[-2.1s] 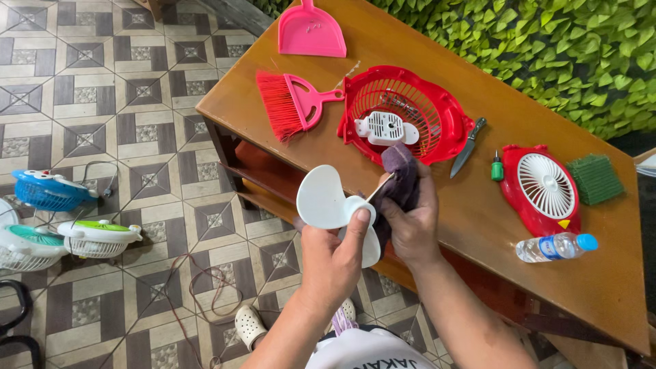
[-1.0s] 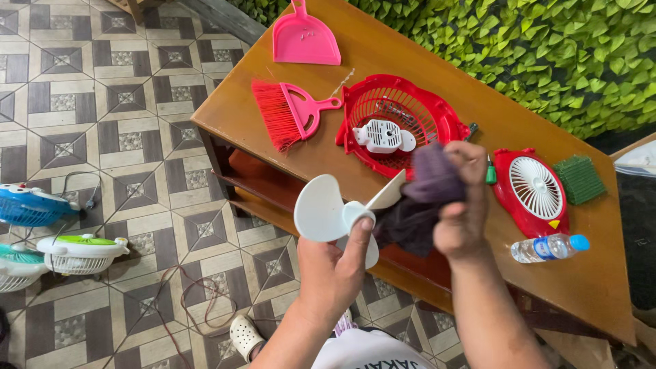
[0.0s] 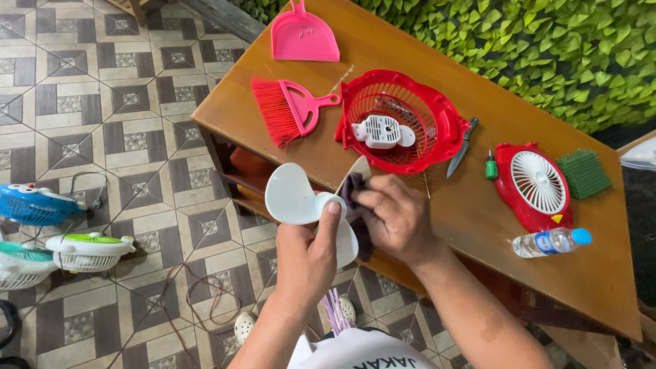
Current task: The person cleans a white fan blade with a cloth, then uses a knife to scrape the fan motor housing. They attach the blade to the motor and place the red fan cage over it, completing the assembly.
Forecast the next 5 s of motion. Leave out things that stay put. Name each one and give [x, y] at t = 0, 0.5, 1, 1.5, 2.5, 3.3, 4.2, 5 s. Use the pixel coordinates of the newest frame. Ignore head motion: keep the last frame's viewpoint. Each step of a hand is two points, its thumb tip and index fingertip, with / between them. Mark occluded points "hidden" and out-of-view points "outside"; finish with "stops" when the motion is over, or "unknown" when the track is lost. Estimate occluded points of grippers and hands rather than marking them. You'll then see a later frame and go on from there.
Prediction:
white three-blade fan propeller: [324, 206] [326, 200] [322, 205] [318, 217] [315, 209] [320, 228] [303, 221] [311, 217]
dark purple cloth: [355, 197] [362, 197] [368, 209] [355, 231] [350, 221] [350, 234] [343, 253] [363, 236]
left hand: [335, 204]/[339, 209] [337, 198]/[345, 203] [321, 195]/[332, 193] [325, 208]/[333, 211] [315, 202]/[321, 198] [332, 225]/[333, 229] [306, 217]/[311, 208] [318, 211]/[320, 211]
right hand: [364, 203]/[360, 194] [358, 209]/[363, 197] [365, 193]/[369, 178] [344, 214]/[347, 201] [345, 215]/[346, 205] [342, 218]/[338, 202] [338, 241]/[338, 228] [372, 208]/[377, 200]

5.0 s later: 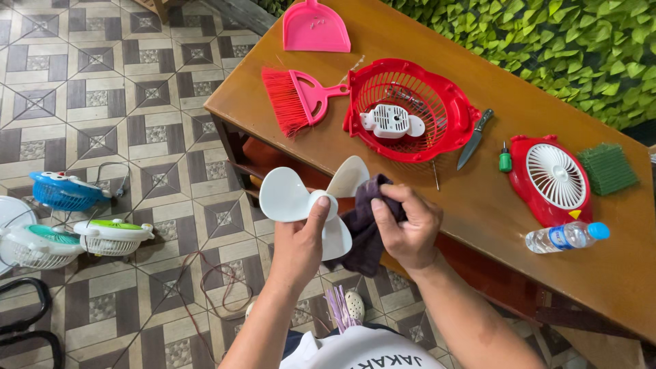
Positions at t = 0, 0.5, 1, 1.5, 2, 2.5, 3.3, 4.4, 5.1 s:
white three-blade fan propeller: [317, 205] [315, 214] [321, 222] [301, 208] [298, 214] [312, 211] [328, 220] [277, 211] [252, 208]
dark purple cloth: [367, 225] [357, 229] [350, 217] [325, 238] [345, 219] [348, 210] [359, 205] [335, 198] [276, 187]
left hand: [323, 199]/[326, 200] [311, 206]/[321, 209] [300, 200]/[317, 189] [285, 186]/[298, 180] [280, 190]/[296, 191] [292, 185]/[307, 190] [315, 193]/[320, 196] [267, 179]/[275, 185] [241, 178]/[251, 178]
right hand: [377, 197]/[382, 190] [359, 226]/[361, 217] [334, 258]/[344, 237] [315, 234]/[322, 222] [348, 189]/[354, 183] [343, 192]/[350, 188] [356, 183]/[357, 176] [327, 198]/[333, 195] [272, 182]/[277, 175]

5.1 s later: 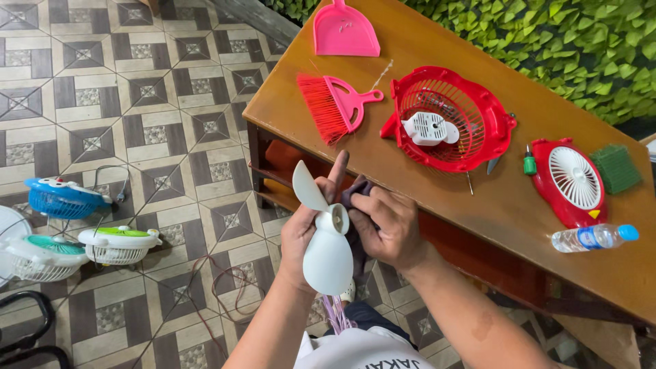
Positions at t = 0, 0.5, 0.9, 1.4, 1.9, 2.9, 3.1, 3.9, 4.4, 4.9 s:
white three-blade fan propeller: [328, 225] [392, 194] [414, 206] [351, 170] [294, 148] [341, 166] [334, 165] [351, 160] [507, 212] [548, 231]
dark purple cloth: [356, 205] [428, 190] [459, 193] [386, 189] [340, 139] [367, 154] [360, 157] [397, 210] [642, 273] [617, 298]
left hand: [315, 196]/[325, 195] [370, 168]/[384, 173] [418, 181]/[428, 186] [331, 156]/[361, 149] [285, 139]/[302, 135] [337, 157]/[348, 164] [325, 154]/[341, 155] [343, 150]/[357, 152] [525, 219]/[518, 213] [562, 239]/[551, 231]
right hand: [352, 200]/[356, 193] [414, 193]/[422, 186] [460, 169]/[458, 157] [377, 149]/[375, 155] [354, 119]/[363, 111] [362, 146]/[364, 138] [355, 145]/[358, 137] [432, 187]/[432, 182] outside outside

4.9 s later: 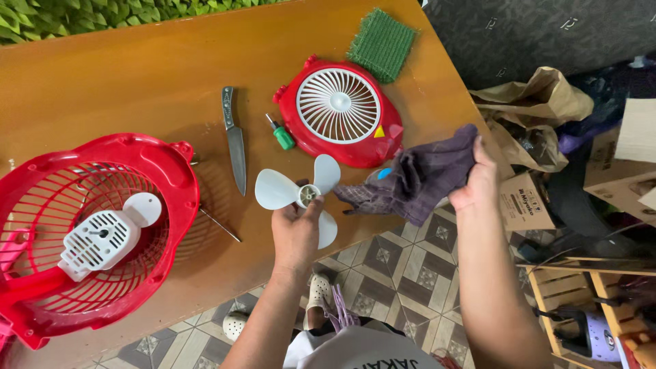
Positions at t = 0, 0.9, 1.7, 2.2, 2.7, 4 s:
white three-blade fan propeller: [306, 196] [278, 181] [265, 181] [265, 187] stops
dark purple cloth: [420, 179] [401, 150] stops
red front fan cover with white grille: [339, 111] [339, 111] [333, 99] [333, 42] [150, 196] [5, 185]
left hand: [319, 197]/[313, 189] [292, 201]/[243, 192] [295, 206]/[266, 181] [247, 193]/[239, 165] [58, 292]/[79, 237] outside
right hand: [488, 143]/[475, 134] [404, 151]/[397, 134] [354, 159]/[354, 128] [377, 129]/[385, 72] [243, 271]/[216, 233] [226, 130]/[226, 103]

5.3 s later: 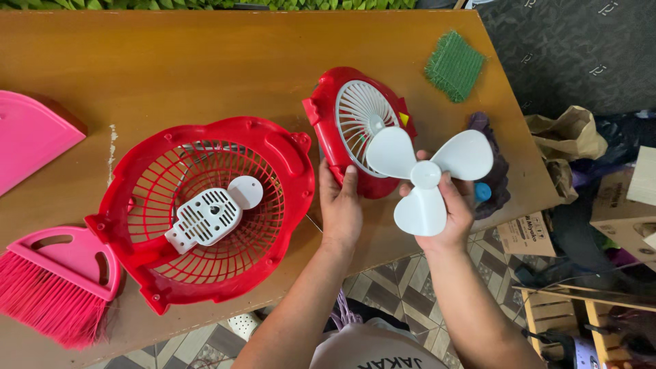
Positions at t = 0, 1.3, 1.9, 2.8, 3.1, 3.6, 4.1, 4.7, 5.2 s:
white three-blade fan propeller: [425, 175] [159, 210] [184, 216] [186, 262] [150, 288] [180, 280] [145, 277] [187, 300] [186, 305]
red front fan cover with white grille: [361, 129] [405, 128] stops
kitchen knife: [311, 126] [311, 126] [319, 138] [245, 152] [221, 166] [257, 171] [263, 153] [254, 160] [256, 164]
red rear fan cage with white motor: [205, 213] [205, 213] [205, 213] [193, 217] [182, 222] [188, 220] [184, 220] [216, 217] [216, 219]
left hand: [351, 165]/[343, 150] [169, 210]/[162, 192] [177, 213]/[179, 197] [209, 206]/[233, 207] [193, 224]/[206, 230] [196, 218]/[205, 226] [138, 214]/[154, 211] [180, 244]/[185, 224] [179, 245]/[184, 227]
right hand: [450, 175]/[448, 155] [317, 184]/[316, 167] [314, 140]/[327, 137] [253, 171]/[249, 169] [232, 180]/[224, 172] [218, 207]/[217, 191] [236, 180]/[232, 172] [238, 192]/[235, 189] [238, 193]/[234, 190]

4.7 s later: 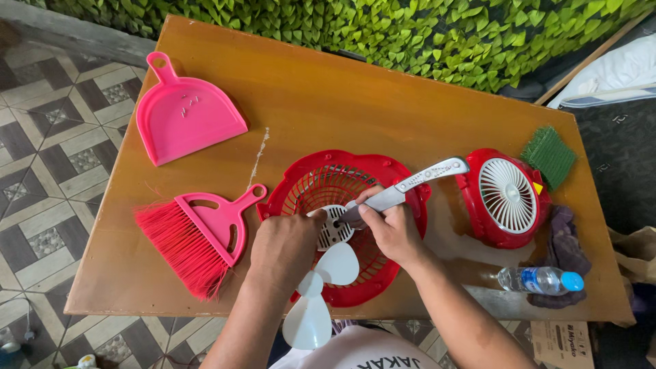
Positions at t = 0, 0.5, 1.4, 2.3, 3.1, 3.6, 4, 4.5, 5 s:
white three-blade fan propeller: [316, 287] [315, 290] [315, 290] [311, 291] [306, 291] stops
kitchen knife: [402, 189] [404, 192] [401, 196] [402, 191] [399, 186] [402, 271] [397, 251] stops
left hand: [305, 236]/[312, 221] [304, 237]/[311, 223] [307, 235]/[312, 222] [327, 234]/[322, 221] [319, 227]/[314, 221] stops
right hand: [364, 208]/[362, 206] [364, 209]/[361, 206] [361, 211]/[358, 207] [358, 211]/[359, 206] [358, 211]/[359, 205] [351, 241]/[350, 239] [353, 233]/[351, 231] stops

